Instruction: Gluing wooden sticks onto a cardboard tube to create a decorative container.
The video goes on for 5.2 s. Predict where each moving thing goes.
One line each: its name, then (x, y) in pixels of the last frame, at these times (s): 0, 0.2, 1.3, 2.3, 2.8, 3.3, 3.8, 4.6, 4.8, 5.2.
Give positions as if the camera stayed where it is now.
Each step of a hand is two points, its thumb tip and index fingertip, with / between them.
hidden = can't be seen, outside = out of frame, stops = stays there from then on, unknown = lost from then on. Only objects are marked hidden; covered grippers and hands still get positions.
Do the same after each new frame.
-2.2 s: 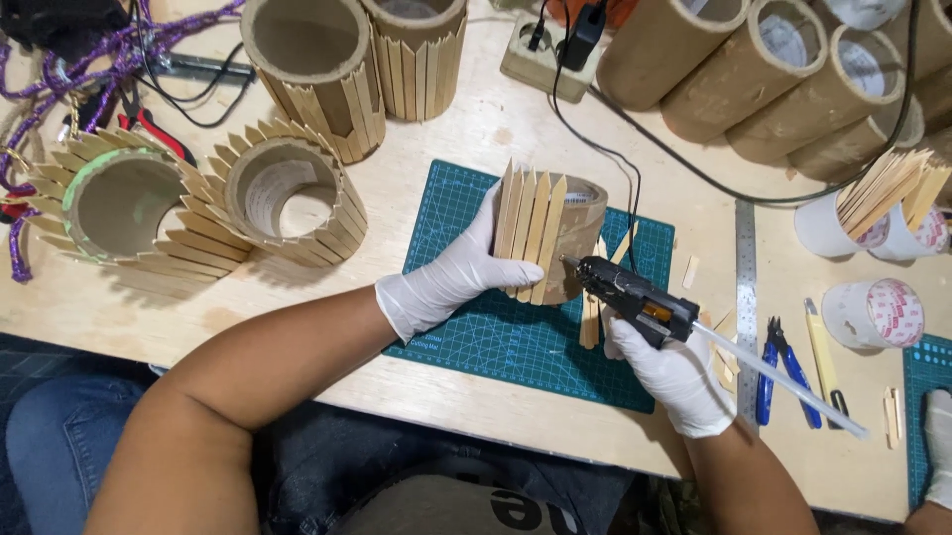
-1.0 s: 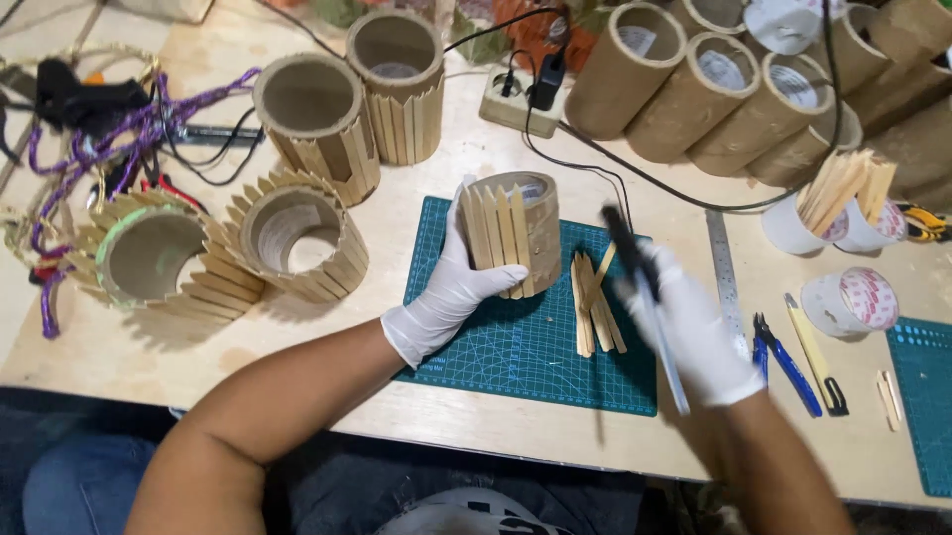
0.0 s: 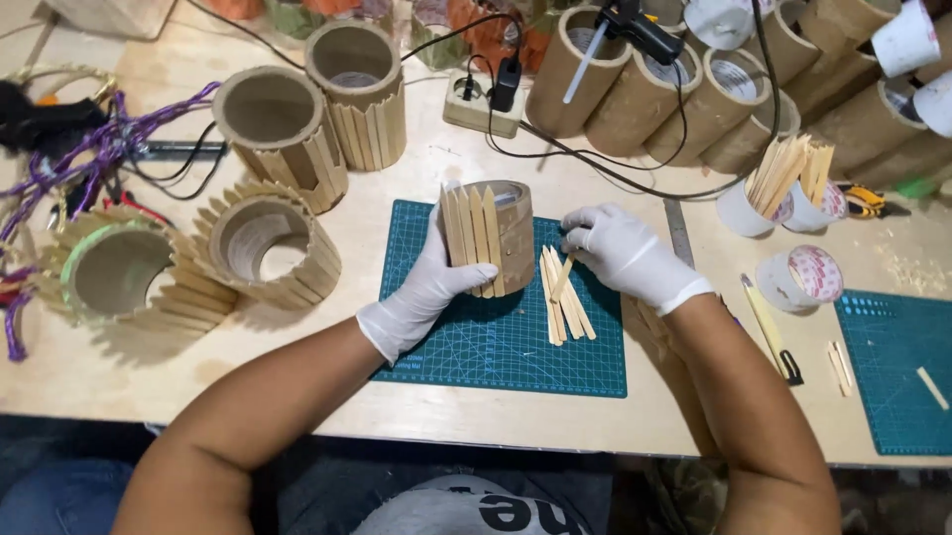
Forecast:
cardboard tube partly covered with sticks: (488, 238) (487, 239) (558, 185) (561, 198) (556, 194) stops
pointed wooden stick: (562, 276) (572, 269) (631, 224) (599, 208) (591, 207) (582, 206) stops
left hand: (495, 268)/(458, 190) (504, 268)/(457, 186) (542, 218)/(534, 122) (554, 242)/(533, 121) (554, 239)/(524, 115) (549, 236)/(520, 108) (549, 239)/(516, 99) stops
right hand: (572, 249)/(563, 245) (589, 258)/(582, 251) (639, 213)/(685, 113) (607, 184)/(641, 105) (598, 179)/(625, 105) (589, 180)/(613, 107) stops

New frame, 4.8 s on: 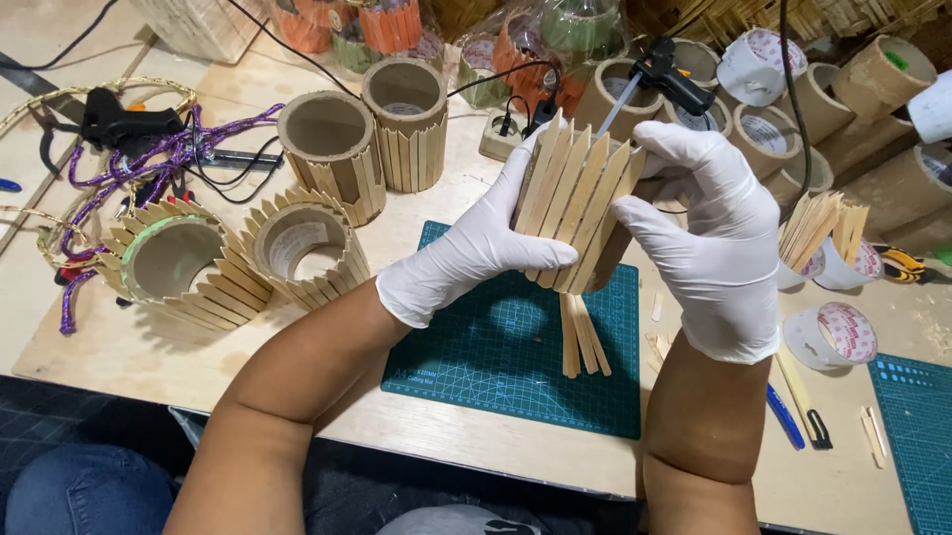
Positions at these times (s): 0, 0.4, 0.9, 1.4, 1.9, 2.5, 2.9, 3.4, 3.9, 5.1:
cardboard tube partly covered with sticks: (580, 208) (578, 210) (570, 197) (568, 187) (570, 189) (527, 202) (537, 226) (543, 228) stops
black hot glue gun: (671, 77) (671, 77) (671, 77) (671, 77) (671, 77) (670, 66) (680, 64) (655, 236) (627, 286) (614, 290)
pointed wooden stick: (608, 221) (608, 221) (599, 205) (596, 195) (598, 195) (527, 201) (538, 227) (548, 231) stops
left hand: (573, 251)/(555, 123) (572, 251)/(555, 123) (564, 238)/(539, 107) (560, 230)/(529, 106) (563, 232)/(541, 115) (517, 225)/(516, 181) (529, 249)/(513, 186) (539, 254)/(524, 191) (541, 258)/(521, 190) (542, 265)/(525, 191)
right hand: (616, 199)/(648, 135) (615, 199)/(647, 136) (611, 199)/(646, 119) (590, 207)/(638, 114) (599, 204)/(645, 107) (685, 97)/(692, 57) (700, 88)/(703, 55) (649, 284)/(640, 243) (598, 319)/(601, 305) (584, 321)/(580, 308)

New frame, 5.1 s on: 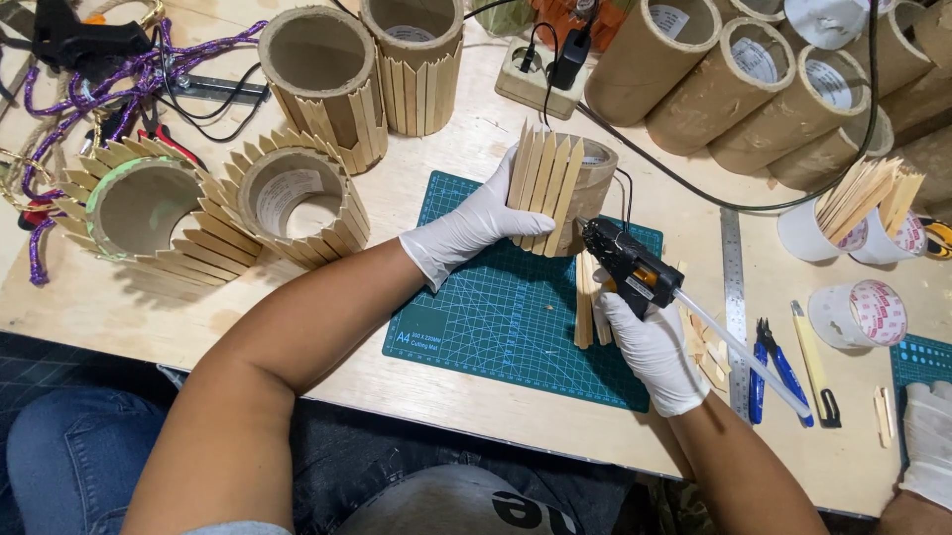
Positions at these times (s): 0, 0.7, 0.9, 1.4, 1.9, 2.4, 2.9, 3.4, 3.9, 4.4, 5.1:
cardboard tube partly covered with sticks: (561, 193) (561, 193) (563, 192) (562, 192) (562, 192) (563, 191) (560, 191) (549, 180) (546, 175) (552, 184) (554, 185)
black hot glue gun: (632, 263) (630, 264) (629, 263) (630, 261) (628, 263) (625, 262) (617, 267) (727, 105) (715, 17) (734, 48) (734, 48)
pointed wooden stick: (565, 196) (565, 197) (566, 196) (565, 196) (565, 198) (566, 198) (564, 199) (559, 183) (555, 179) (555, 184) (557, 187)
left hand: (552, 228)/(538, 142) (554, 230)/(539, 142) (554, 230)/(540, 142) (554, 229)/(540, 141) (553, 230)/(540, 143) (553, 231)/(539, 142) (554, 233)/(533, 136) (546, 210)/(524, 126) (541, 205)/(522, 128) (549, 216)/(529, 132) (548, 219)/(531, 134)
right hand: (595, 294)/(591, 279) (600, 290)/(603, 269) (589, 296)/(599, 267) (596, 290)/(600, 270) (597, 287)/(600, 273) (598, 283)/(598, 277) (596, 287)/(597, 280) (720, 145)/(745, 110) (723, 52)/outside (596, 266)/(595, 240) (602, 269)/(594, 247)

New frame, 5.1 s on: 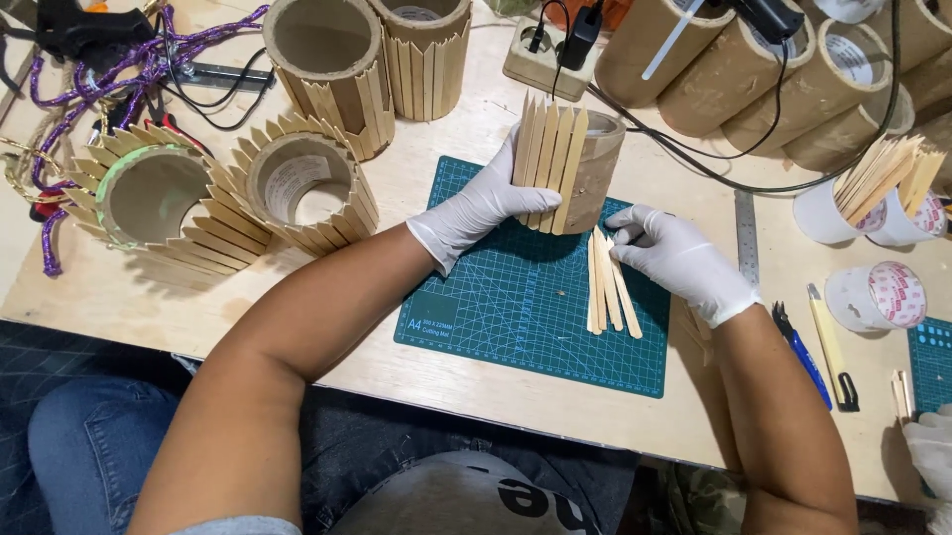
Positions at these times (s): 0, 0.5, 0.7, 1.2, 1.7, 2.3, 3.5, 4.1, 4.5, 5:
pointed wooden stick: (617, 282) (636, 270) (642, 213) (622, 193) (602, 194) (600, 206) (632, 212) (599, 197) (597, 194) (587, 200)
left hand: (561, 203)/(542, 117) (559, 197)/(546, 118) (558, 198)/(547, 120) (560, 205)/(544, 118) (562, 213)/(547, 122) (561, 218)/(553, 130) stops
right hand: (615, 254)/(607, 232) (641, 230)/(632, 212) (677, 179)/(675, 159) (639, 136)/(649, 122) (634, 132)/(642, 135) (632, 159)/(651, 145) (661, 171)/(675, 164) (601, 154)/(618, 117) (607, 153)/(625, 119) (595, 151)/(613, 116)

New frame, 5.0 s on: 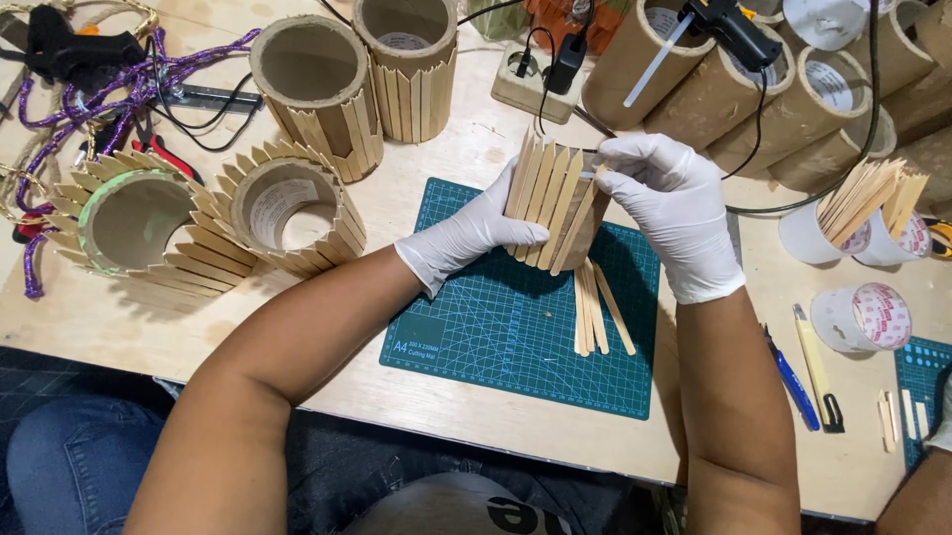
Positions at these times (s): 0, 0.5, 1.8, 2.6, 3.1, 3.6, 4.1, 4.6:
right hand: (582, 175)/(598, 141) (583, 177)/(598, 142) (587, 169)/(594, 136) (588, 167)/(595, 137) (594, 162)/(599, 134) (572, 245)/(583, 223) (561, 246)/(578, 215) (579, 244)/(598, 204)

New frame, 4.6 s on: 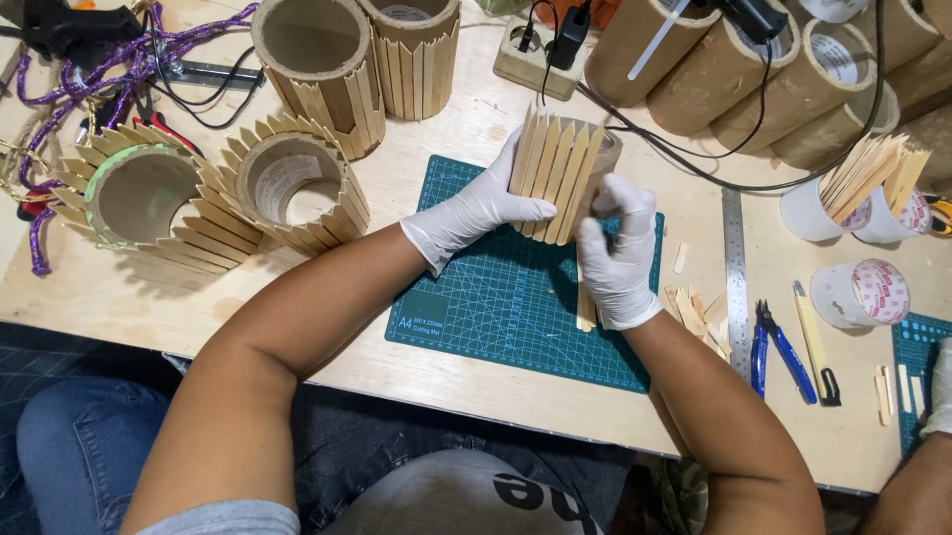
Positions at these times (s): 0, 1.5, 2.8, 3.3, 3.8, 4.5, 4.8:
black hot glue gun: (747, 13) (747, 13) (711, 215) (639, 228) stops
pointed wooden stick: (567, 183) (555, 207) (546, 172) stops
pointed wooden stick: (580, 186) (567, 213) (559, 174) stops
left hand: (559, 217)/(542, 121) (569, 241)/(546, 109) (566, 205)/(536, 121) stops
right hand: (583, 220)/(603, 179) (703, 138)/(680, 151) (654, 235)/(652, 226) (612, 266)/(599, 253) (614, 265)/(599, 257) (615, 257)/(601, 254) (611, 258)/(597, 257)

